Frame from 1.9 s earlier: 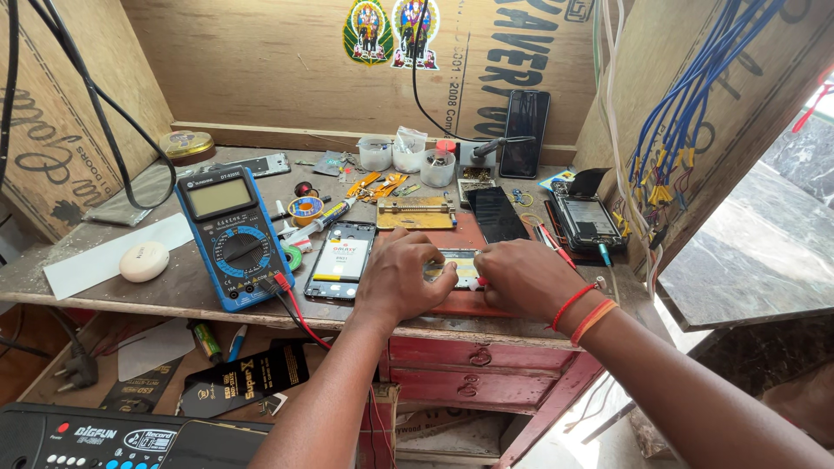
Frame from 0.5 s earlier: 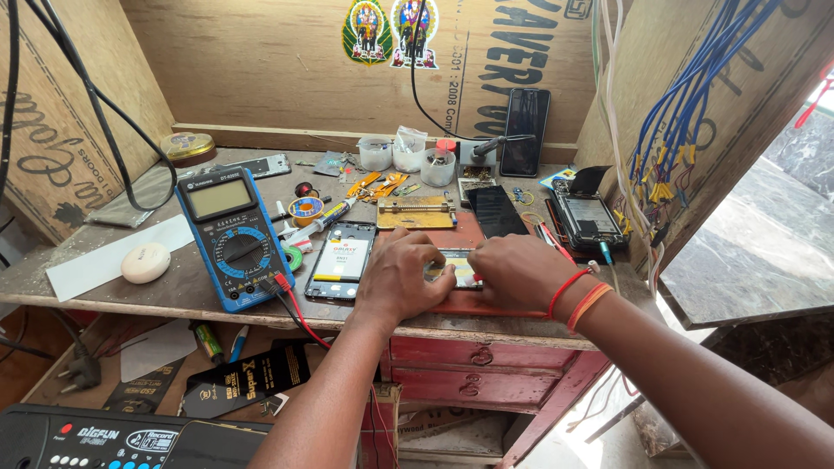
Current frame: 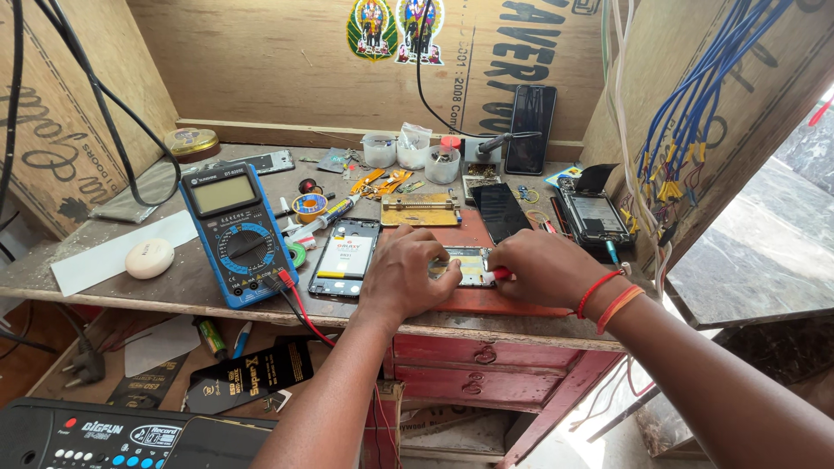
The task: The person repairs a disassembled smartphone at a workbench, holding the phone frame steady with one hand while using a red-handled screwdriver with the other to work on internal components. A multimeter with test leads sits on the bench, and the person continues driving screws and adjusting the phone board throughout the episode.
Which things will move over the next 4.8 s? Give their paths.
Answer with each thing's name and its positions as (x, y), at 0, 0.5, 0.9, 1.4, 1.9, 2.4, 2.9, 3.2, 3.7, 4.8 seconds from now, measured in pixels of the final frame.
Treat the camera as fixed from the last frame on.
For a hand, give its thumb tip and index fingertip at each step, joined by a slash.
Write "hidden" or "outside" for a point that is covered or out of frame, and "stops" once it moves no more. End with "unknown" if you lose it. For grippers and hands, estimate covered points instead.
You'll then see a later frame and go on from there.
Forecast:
red-handled screwdriver: (499, 275) (483, 278) (485, 275) (501, 270) (492, 273) (493, 213) (525, 227) (523, 229) (512, 233) (518, 227)
right hand: (505, 284)/(506, 275) (487, 292)/(501, 277) (494, 290)/(497, 276) (500, 283)/(507, 275) (499, 284)/(502, 275) (495, 226)/(485, 204) (516, 230)/(537, 200) (513, 235)/(534, 206) (498, 245)/(522, 206) (509, 241)/(533, 197)

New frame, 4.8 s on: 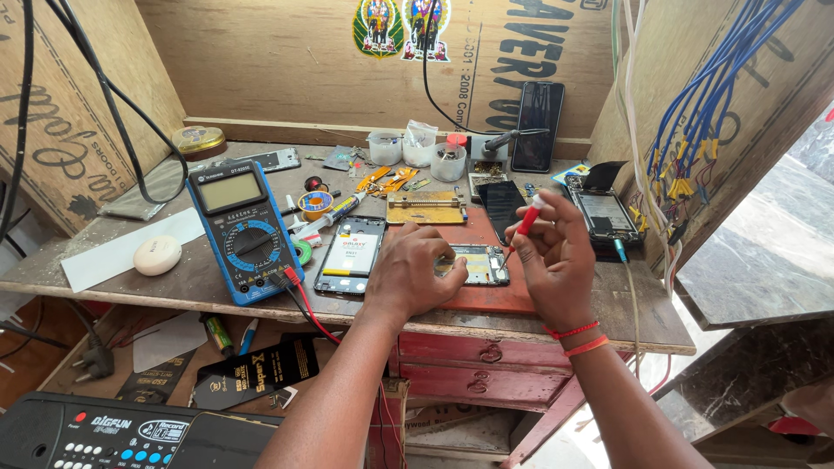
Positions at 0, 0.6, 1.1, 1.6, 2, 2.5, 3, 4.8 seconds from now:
red-handled screwdriver: (525, 225) (514, 275) (503, 271) (543, 242) (544, 242) (511, 258) (503, 255) (508, 246)
right hand: (516, 240)/(541, 196) (503, 283)/(504, 273) (505, 276)/(507, 266) (536, 250)/(535, 242) (534, 250)/(534, 242) (488, 272)/(513, 256) (492, 272)/(510, 258) (507, 290)/(497, 255)

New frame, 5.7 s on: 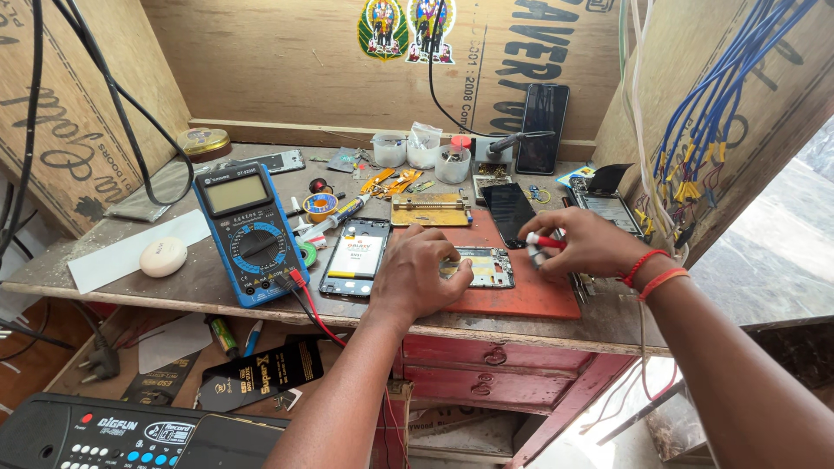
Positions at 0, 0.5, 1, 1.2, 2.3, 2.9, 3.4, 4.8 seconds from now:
red-handled screwdriver: (547, 242) (556, 252) (564, 254) (564, 257) (570, 247) (570, 246) (567, 248) (585, 243)
left hand: (467, 264)/(453, 264) (467, 264)/(452, 264) (467, 264)/(453, 263) (467, 264)/(452, 265) (466, 263)/(455, 255) (485, 263)/(488, 249) (513, 262)/(519, 225) (512, 256)/(514, 249)
right hand: (544, 272)/(524, 240) (556, 270)/(544, 242) (563, 262)/(555, 245) (563, 264)/(555, 249) (555, 244)/(559, 235) (561, 246)/(561, 238) (565, 248)/(559, 237) (575, 238)/(578, 230)

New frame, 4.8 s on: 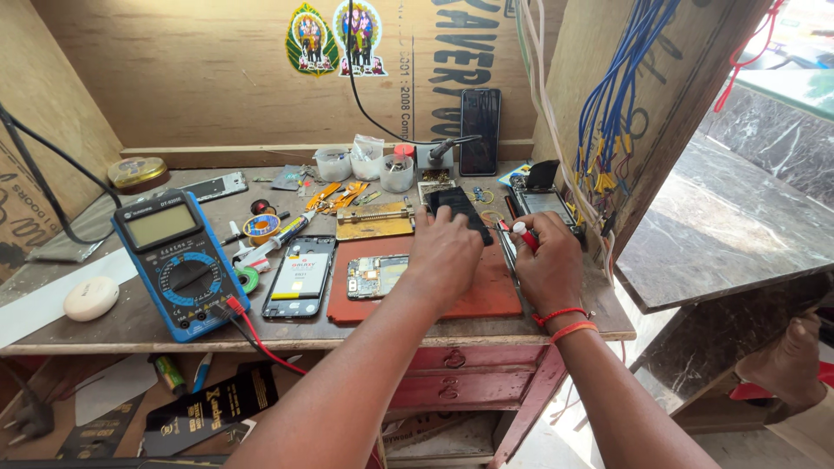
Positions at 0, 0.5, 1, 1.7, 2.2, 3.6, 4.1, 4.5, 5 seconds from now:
red-handled screwdriver: (528, 237) (519, 236) (517, 239) (517, 243) (514, 245) (508, 202) (500, 207) (503, 206) (512, 207)
small black and silver phone component: hidden (496, 237) (490, 241) (485, 241) (481, 243) (409, 240) stops
left hand: (462, 257)/(464, 250) (472, 255)/(467, 248) (426, 240)/(426, 234) (425, 285)/(380, 239) (426, 287)/(380, 241) (387, 269)/(366, 229) (412, 274)/(368, 234) (402, 272)/(368, 235) (365, 261)/(357, 235)
right hand: (518, 233)/(519, 225) (504, 241)/(510, 234) (498, 246)/(507, 237) (498, 247)/(505, 236) (496, 249)/(505, 238) (497, 200)/(499, 189) (488, 207)/(499, 193) (491, 204)/(511, 182) (502, 202)/(527, 181)

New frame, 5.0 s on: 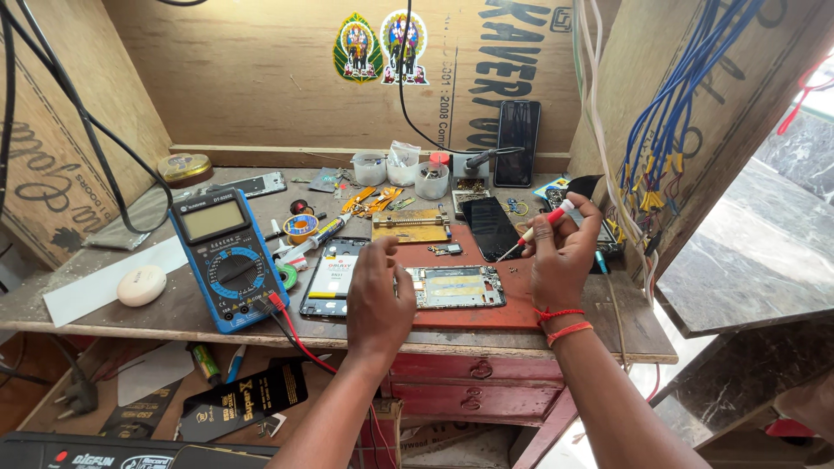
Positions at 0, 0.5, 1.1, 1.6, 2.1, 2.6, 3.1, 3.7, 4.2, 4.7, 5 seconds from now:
red-handled screwdriver: (547, 221) (544, 222) (539, 220) (461, 230) (451, 235) (450, 235) (438, 235) (434, 243) stops
left hand: (398, 267)/(392, 240) (413, 311)/(403, 250) (411, 310)/(401, 259) (416, 307)/(402, 272) (416, 310)/(401, 284) stops
right hand: (537, 216)/(564, 196) (537, 217)/(565, 197) (526, 220)/(552, 195) (445, 238)/(469, 203) (438, 245)/(459, 210) (435, 246)/(454, 210) (434, 249)/(441, 206) (425, 258)/(435, 213) stops

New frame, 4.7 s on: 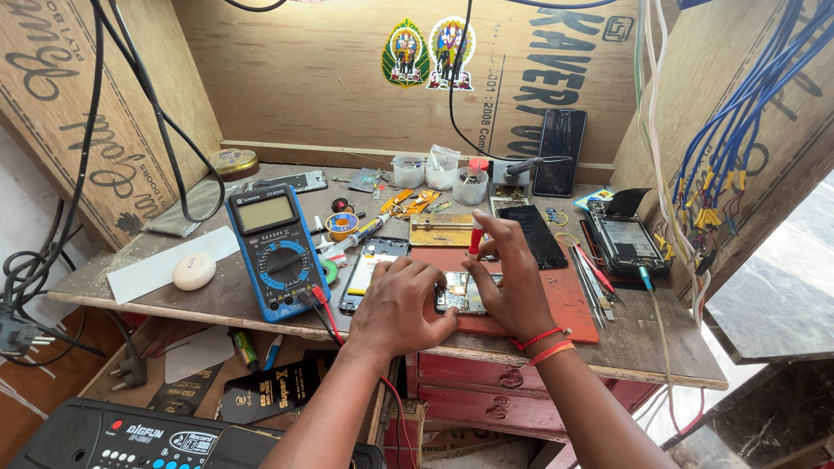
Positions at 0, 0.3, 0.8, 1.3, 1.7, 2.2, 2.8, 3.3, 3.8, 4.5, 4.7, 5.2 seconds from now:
left hand: (451, 313)/(436, 293) (450, 313)/(438, 290) (451, 313)/(439, 287) (451, 312)/(437, 290) (451, 313)/(438, 288) (452, 312)/(440, 287) (451, 313)/(438, 287) (451, 312)/(440, 287) (436, 311)/(433, 265) (426, 286)/(431, 263) (430, 289)/(432, 267) (433, 289)/(432, 268)
right hand: (465, 263)/(477, 212) (465, 266)/(477, 212) (475, 262)/(483, 207) (467, 261)/(480, 207) (469, 261)/(483, 207) (473, 260)/(488, 207) (470, 261)/(487, 207) (482, 258)/(494, 205) (470, 258)/(491, 210) (475, 266)/(487, 216) (477, 266)/(487, 217) (466, 272)/(480, 222)

